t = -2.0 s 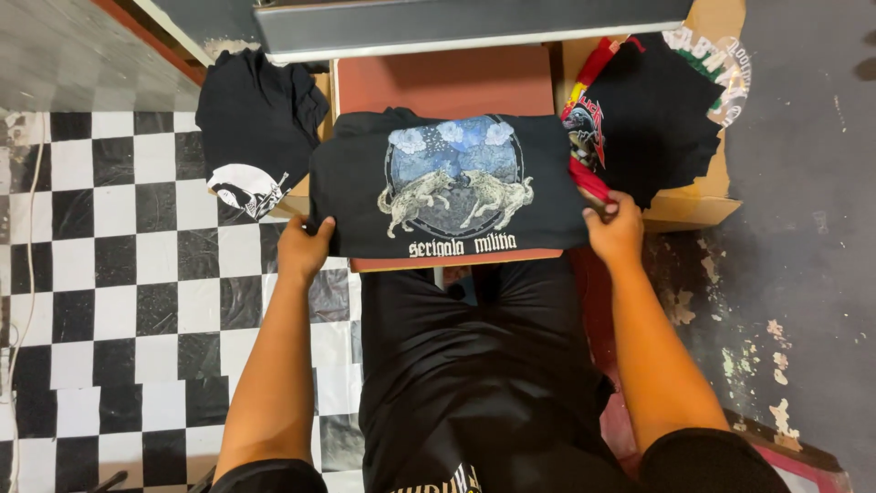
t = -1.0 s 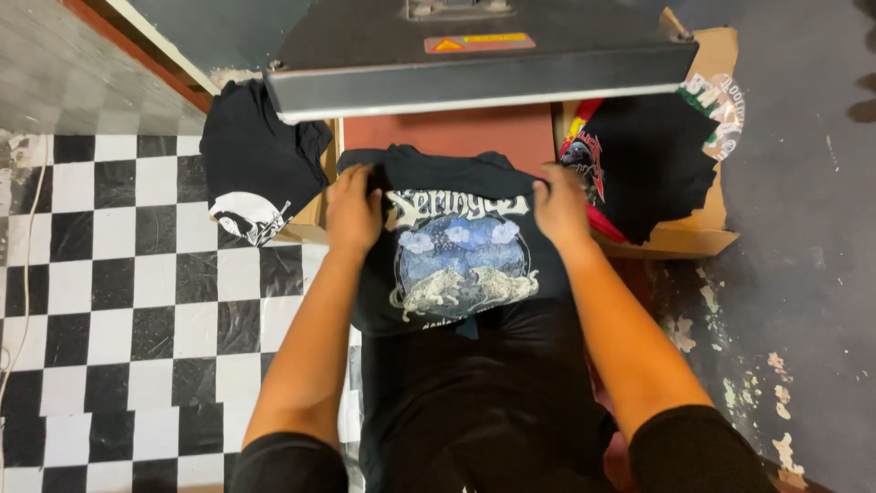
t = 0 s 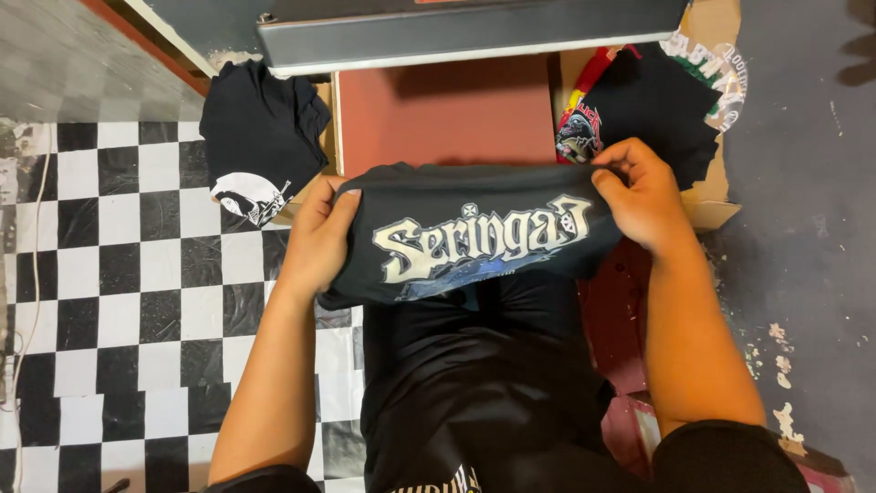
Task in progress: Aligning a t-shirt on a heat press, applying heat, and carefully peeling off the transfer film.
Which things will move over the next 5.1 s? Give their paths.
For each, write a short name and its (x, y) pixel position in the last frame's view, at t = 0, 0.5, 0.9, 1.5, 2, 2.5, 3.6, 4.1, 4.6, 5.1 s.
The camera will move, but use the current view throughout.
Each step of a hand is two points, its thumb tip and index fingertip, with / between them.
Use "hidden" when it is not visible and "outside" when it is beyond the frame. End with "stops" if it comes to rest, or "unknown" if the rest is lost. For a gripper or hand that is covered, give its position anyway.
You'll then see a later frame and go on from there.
black t-shirt with blue wolf print: (468, 246) (451, 266) (488, 283) (490, 287) (485, 283) (484, 282) (479, 280) (487, 282) stops
left hand: (352, 193)/(361, 197) (369, 194)/(356, 189) (497, 277)/(493, 249) (480, 271)/(481, 270) (468, 261)/(470, 259) (457, 258)/(459, 262) (439, 249)/(441, 269) (494, 277)/(471, 218) (486, 266)/(481, 272) (475, 258)/(473, 262)
right hand: (598, 180)/(597, 165) (501, 260)/(507, 258) (511, 285)/(509, 285) (518, 284)/(512, 282) (502, 275)/(501, 269) (526, 270)/(520, 281) (519, 279)/(519, 277) (515, 271)/(506, 276) (515, 275)/(512, 275) (514, 272)/(509, 265)

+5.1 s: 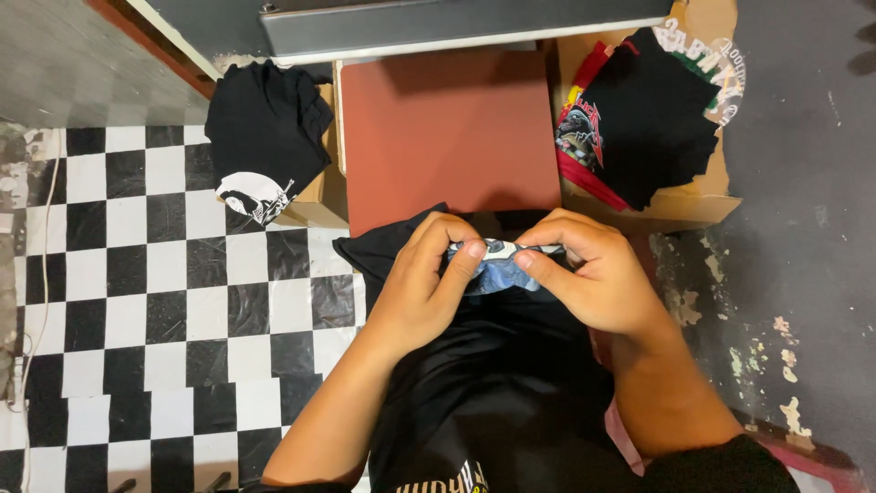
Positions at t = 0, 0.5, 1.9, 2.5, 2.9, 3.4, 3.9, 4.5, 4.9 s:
left hand: (481, 245)/(479, 249) (462, 239)/(463, 243) (500, 250)/(496, 248) (481, 240)/(480, 232) (493, 242)/(492, 234) (503, 255)/(492, 242) (502, 257)/(494, 244) (497, 251)/(495, 250) (489, 255)/(479, 232)
right hand: (519, 259)/(514, 253) (533, 254)/(525, 259) (518, 250)/(520, 255) (530, 244)/(529, 247) (519, 258)/(521, 246) (519, 249)/(522, 240) (517, 248)/(512, 243) (524, 251)/(521, 251) (521, 259)/(523, 259)

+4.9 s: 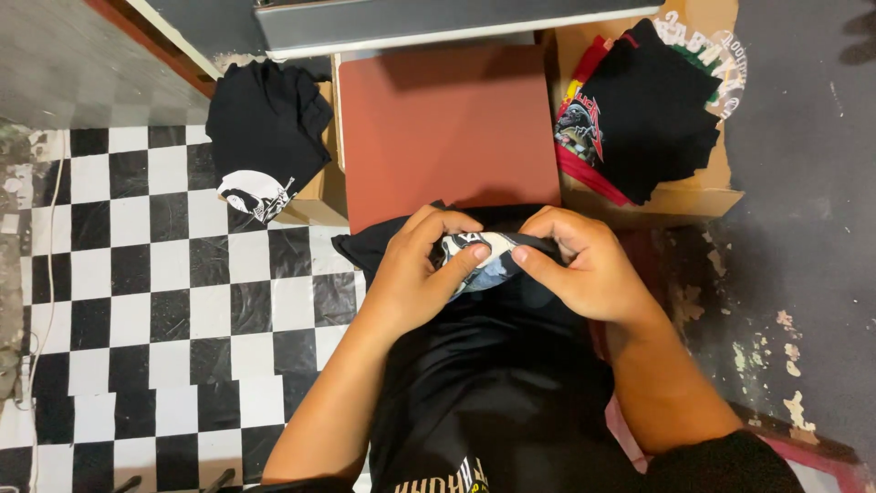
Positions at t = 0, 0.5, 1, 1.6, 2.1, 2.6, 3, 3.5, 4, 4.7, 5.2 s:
left hand: (485, 253)/(475, 230) (486, 263)/(467, 243) (492, 271)/(471, 230) (488, 250)/(485, 242) (492, 252)/(489, 251) (478, 244)/(474, 241) (502, 258)/(481, 211) (484, 242)/(475, 234) (480, 238)/(479, 233) (488, 238)/(484, 237) (505, 253)/(492, 240)
right hand: (517, 257)/(520, 257) (506, 256)/(506, 250) (506, 254)/(504, 248) (503, 254)/(501, 243) (511, 248)/(511, 250) (537, 228)/(536, 229) (513, 239)/(516, 240) (540, 222)/(550, 204) (489, 245)/(489, 227) (509, 243)/(509, 249) (508, 243)/(510, 252)

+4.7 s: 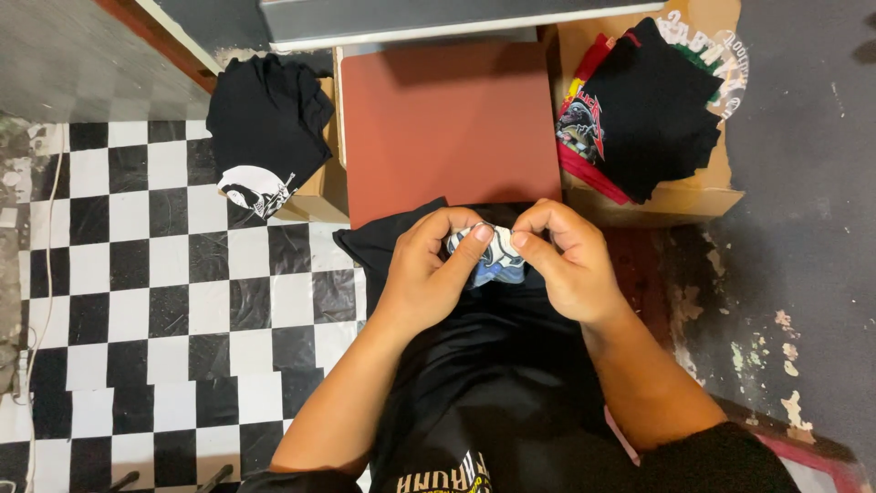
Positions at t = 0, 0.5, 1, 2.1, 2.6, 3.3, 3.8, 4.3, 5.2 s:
left hand: (490, 234)/(486, 234) (507, 249)/(494, 236) (506, 258)/(496, 238) (485, 247)/(479, 242) (486, 238)/(487, 239) (482, 241)/(481, 240) (479, 242)/(471, 239) (477, 240)/(483, 237) (473, 240)/(443, 216)
right hand: (511, 240)/(510, 246) (510, 240)/(512, 249) (510, 238)/(510, 243) (519, 233)/(519, 227) (530, 234)/(530, 229) (528, 236)/(527, 210) (524, 222)/(522, 231) (501, 243)/(499, 241) (501, 244)/(496, 246)

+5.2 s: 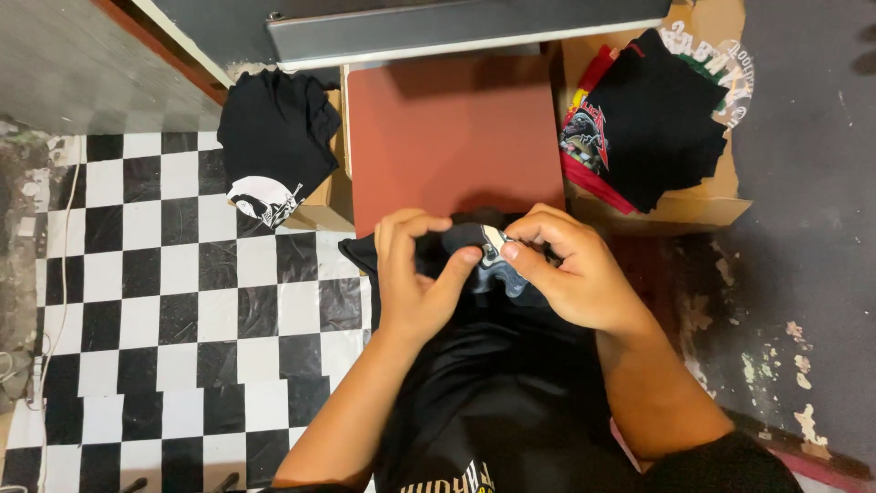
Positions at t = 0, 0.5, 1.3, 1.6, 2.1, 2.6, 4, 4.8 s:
left hand: (478, 247)/(448, 223) (464, 231)/(462, 228) (470, 235)/(455, 215) (483, 240)/(484, 233) (481, 235)/(478, 235) (489, 250)/(480, 228) (481, 238)/(478, 233) (473, 228)/(466, 229)
right hand: (506, 251)/(502, 253) (513, 233)/(512, 221) (501, 234)/(502, 225) (504, 236)/(500, 226) (496, 240)/(495, 249) (507, 245)/(513, 235) (497, 239)/(504, 234) (484, 254)/(495, 261)

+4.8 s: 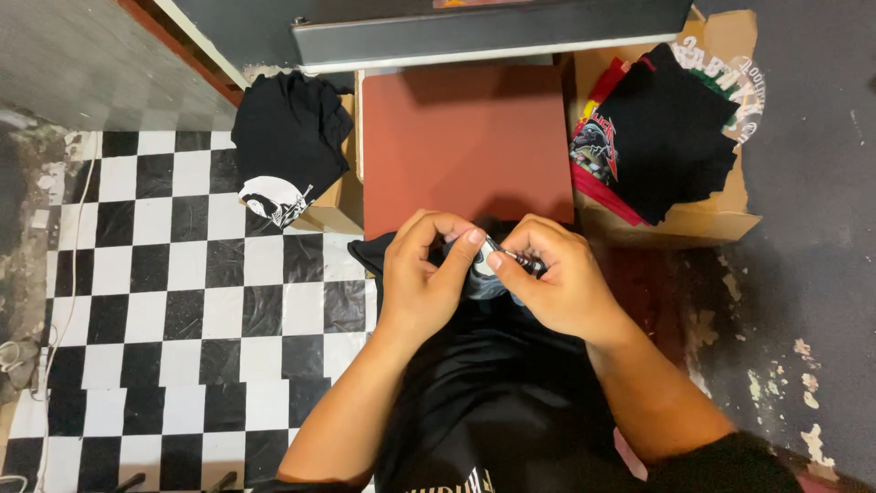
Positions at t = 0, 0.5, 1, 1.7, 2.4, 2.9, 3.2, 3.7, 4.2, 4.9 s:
black t-shirt with blue wolf print: (482, 277) (492, 270) (494, 278) (483, 279) (488, 272) (498, 272) (492, 269) (496, 267) (501, 275) (499, 278)
left hand: (481, 233)/(474, 234) (483, 246)/(480, 244) (496, 263)/(484, 241) (481, 238)/(473, 240) (436, 210)/(430, 215) (455, 236)/(445, 229) (449, 225)/(441, 217) (441, 229)/(451, 215) (464, 255)/(479, 215) (488, 253)/(476, 226)
right hand: (492, 260)/(503, 266) (510, 247)/(511, 234) (500, 254)/(501, 247) (492, 257)/(494, 257) (535, 268)/(541, 261) (549, 250)/(556, 231) (557, 263)/(545, 247) (552, 257)/(557, 237) (540, 249)/(538, 250) (529, 257)/(524, 248)

